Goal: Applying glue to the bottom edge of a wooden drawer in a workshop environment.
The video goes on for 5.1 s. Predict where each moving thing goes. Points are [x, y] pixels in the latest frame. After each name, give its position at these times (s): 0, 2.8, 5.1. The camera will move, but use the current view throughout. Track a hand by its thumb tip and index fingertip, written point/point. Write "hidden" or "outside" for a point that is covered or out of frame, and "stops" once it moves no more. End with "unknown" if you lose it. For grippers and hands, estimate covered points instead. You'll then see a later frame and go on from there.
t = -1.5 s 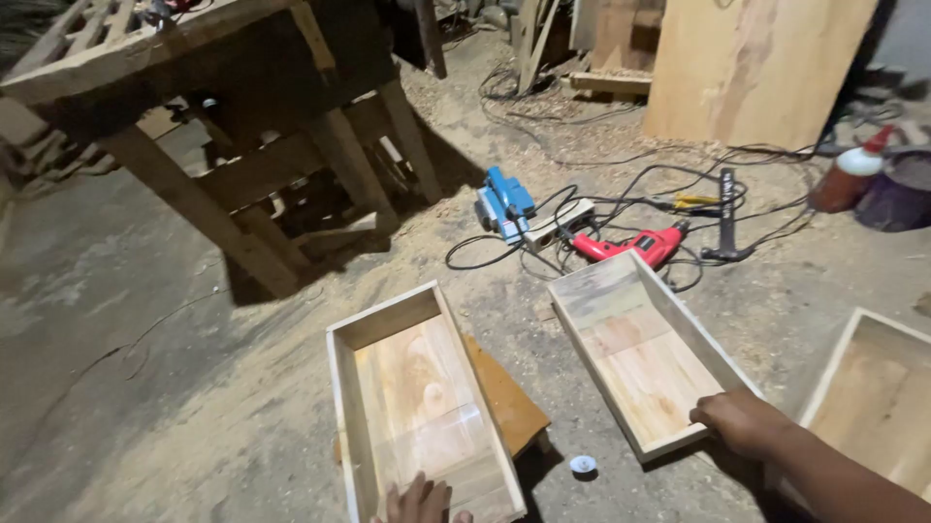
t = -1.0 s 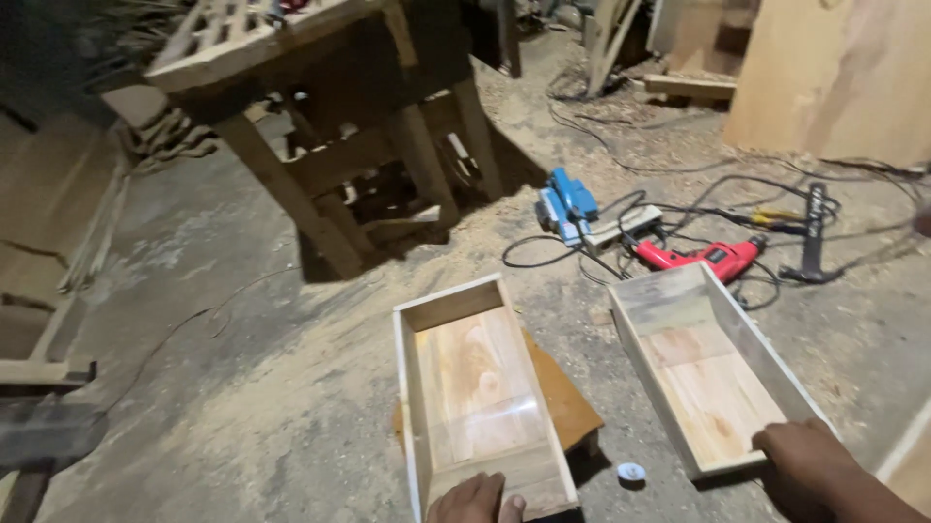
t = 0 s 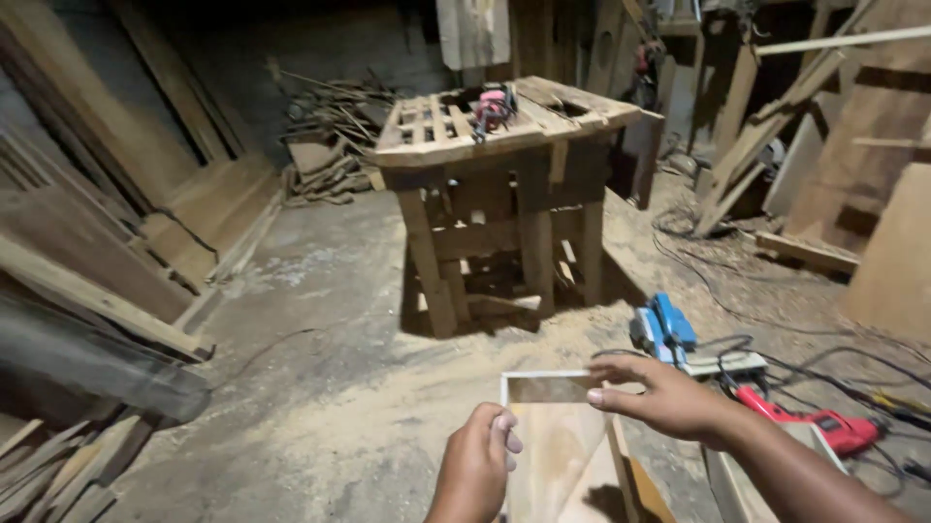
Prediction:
clear plastic sheet: [560, 429] [523, 333] [532, 351]
left hand: [503, 424]/[516, 429] [555, 356]/[556, 330] [516, 366]/[524, 377]
right hand: [596, 398]/[590, 372] [529, 299]/[526, 290] [562, 335]/[582, 368]

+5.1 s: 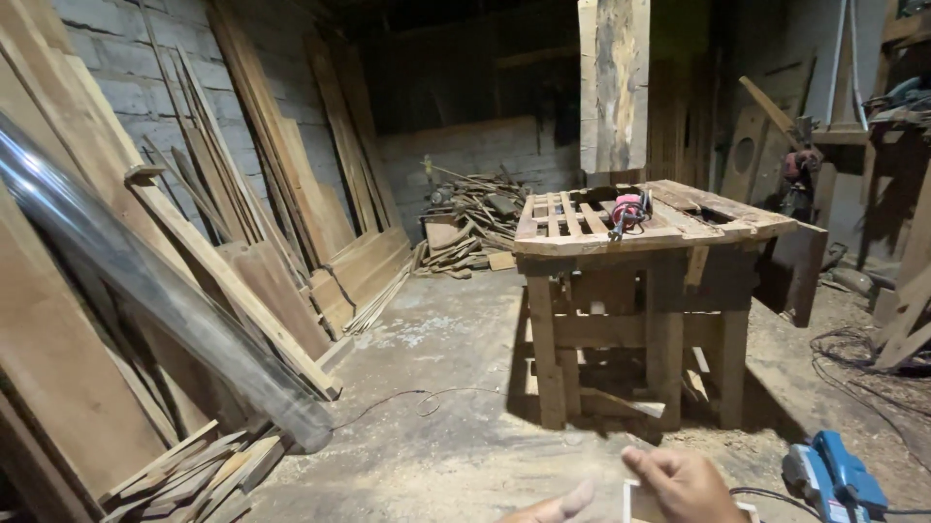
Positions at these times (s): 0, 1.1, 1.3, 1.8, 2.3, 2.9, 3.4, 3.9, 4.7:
clear plastic sheet: [599, 468] [592, 454] [572, 451] [567, 457] [577, 420] outside outside outside outside
left hand: [586, 481]/[590, 494] [415, 444]/[426, 467] [547, 462]/[543, 418] [579, 480]/[556, 421] [457, 455]/[537, 457] outside outside outside outside
right hand: [632, 456]/[653, 498] [644, 438]/[668, 490] [619, 442]/[639, 495] [599, 450]/[599, 498] [652, 426]/[640, 477] [664, 503]/[717, 522] outside outside outside

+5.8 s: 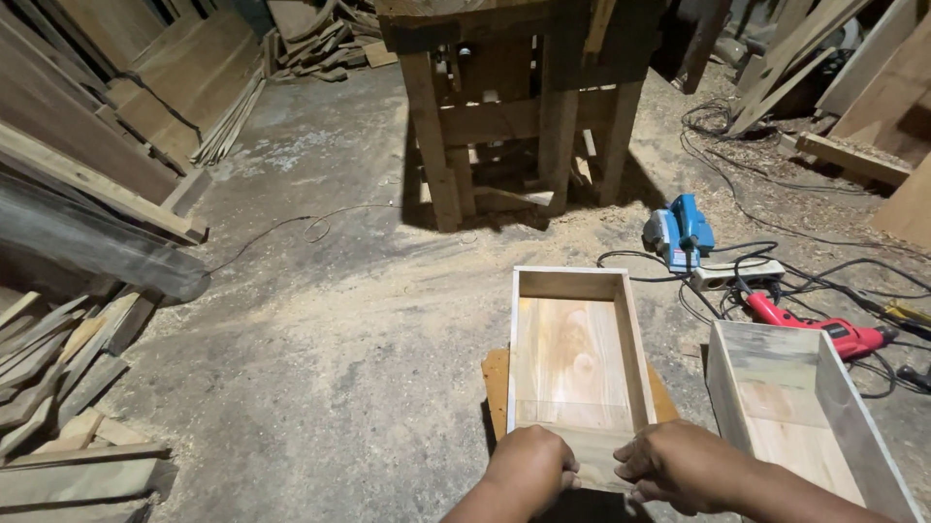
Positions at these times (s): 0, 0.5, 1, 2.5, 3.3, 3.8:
left hand: [571, 485]/[565, 473] [571, 491]/[547, 474] [570, 488]/[546, 475] [559, 489]/[567, 474] [563, 491]/[570, 471] [571, 511]/[572, 459]
right hand: [638, 497]/[630, 486] [673, 491]/[665, 487] [644, 496]/[665, 490] [638, 506]/[649, 497] [641, 503]/[647, 499] [639, 497]/[646, 496]

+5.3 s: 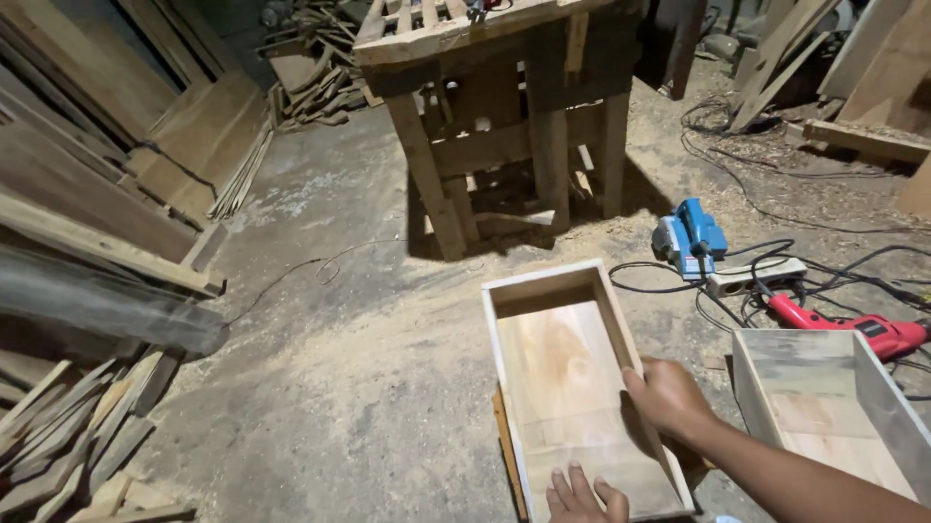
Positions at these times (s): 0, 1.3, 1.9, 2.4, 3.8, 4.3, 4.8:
light wooden drawer: [575, 389] [567, 367] stops
clear plastic sheet: [599, 462] [591, 441] stops
left hand: [594, 482]/[598, 482] [630, 490]/[608, 446] [630, 490]/[613, 445] [633, 488]/[617, 444] [596, 515]/[615, 451] [596, 513]/[616, 448] [601, 505]/[613, 442]
right hand: [631, 377]/[637, 389] [619, 367]/[620, 348] [618, 370]/[622, 353] [619, 369]/[624, 351] [616, 371]/[623, 351] [617, 368]/[624, 349] [620, 376]/[621, 356]

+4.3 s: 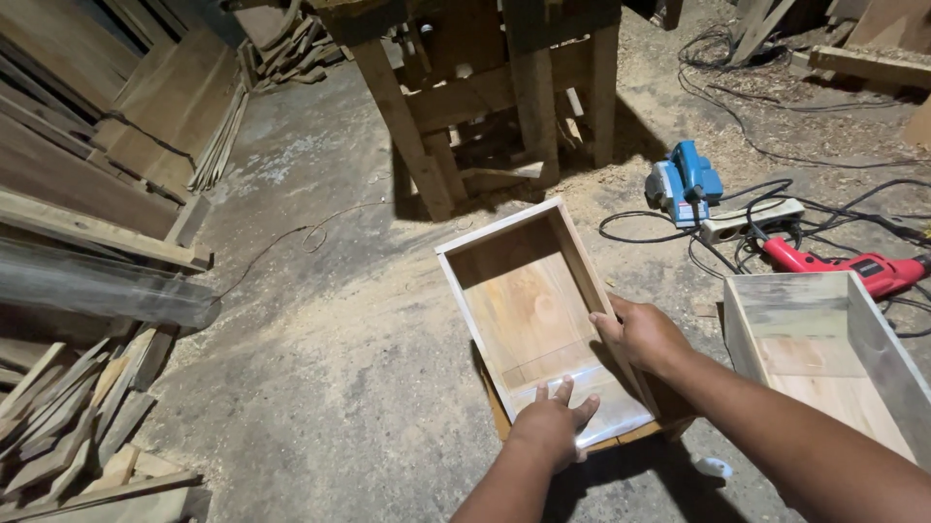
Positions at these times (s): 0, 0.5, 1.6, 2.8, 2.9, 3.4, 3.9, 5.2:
clear plastic sheet: [575, 395] [576, 394] [494, 434] [520, 366] [541, 361] [553, 379] [564, 370] [566, 395]
left hand: [575, 460]/[596, 397] [580, 453]/[593, 392] [512, 407]/[499, 399] [502, 351]/[514, 342] [502, 343]/[519, 302] [534, 377]/[519, 318] [611, 400]/[571, 342] [594, 427]/[567, 385]
right hand: [595, 319]/[604, 299] [598, 326]/[600, 306] [597, 314]/[606, 321] [577, 369]/[586, 379] [592, 371]/[597, 381] [600, 372]/[616, 387] [610, 362]/[611, 359] [608, 391]/[606, 383]

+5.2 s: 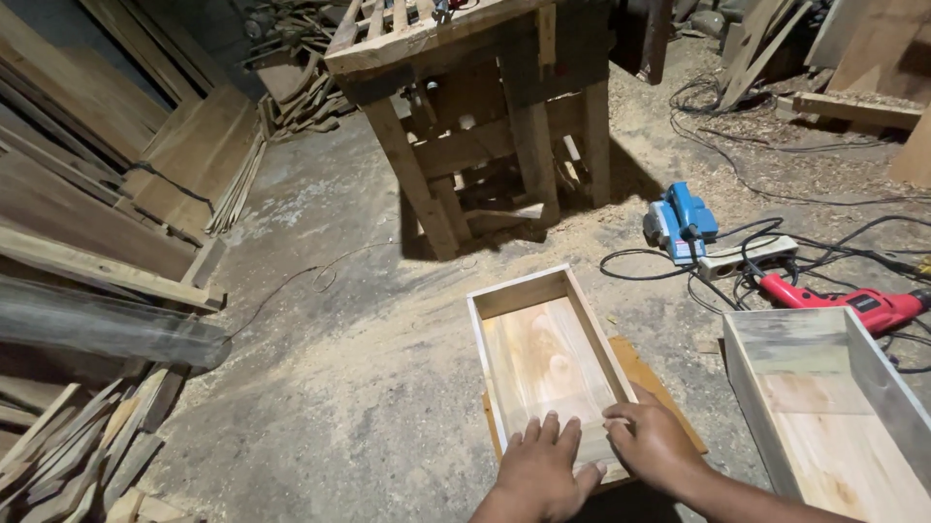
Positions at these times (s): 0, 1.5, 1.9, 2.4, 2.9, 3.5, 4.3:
clear plastic sheet: [570, 433] [582, 455] [587, 455] [583, 449] [577, 439] stops
left hand: [597, 464]/[571, 422] [603, 520]/[593, 477] [604, 518]/[593, 474] [597, 514]/[591, 471] [591, 503]/[586, 462] stops
right hand: [612, 429]/[609, 421] [636, 455]/[665, 420] [625, 406]/[641, 416] [624, 406]/[632, 413] [619, 396]/[625, 393] [649, 414]/[654, 400] [639, 493]/[633, 474]

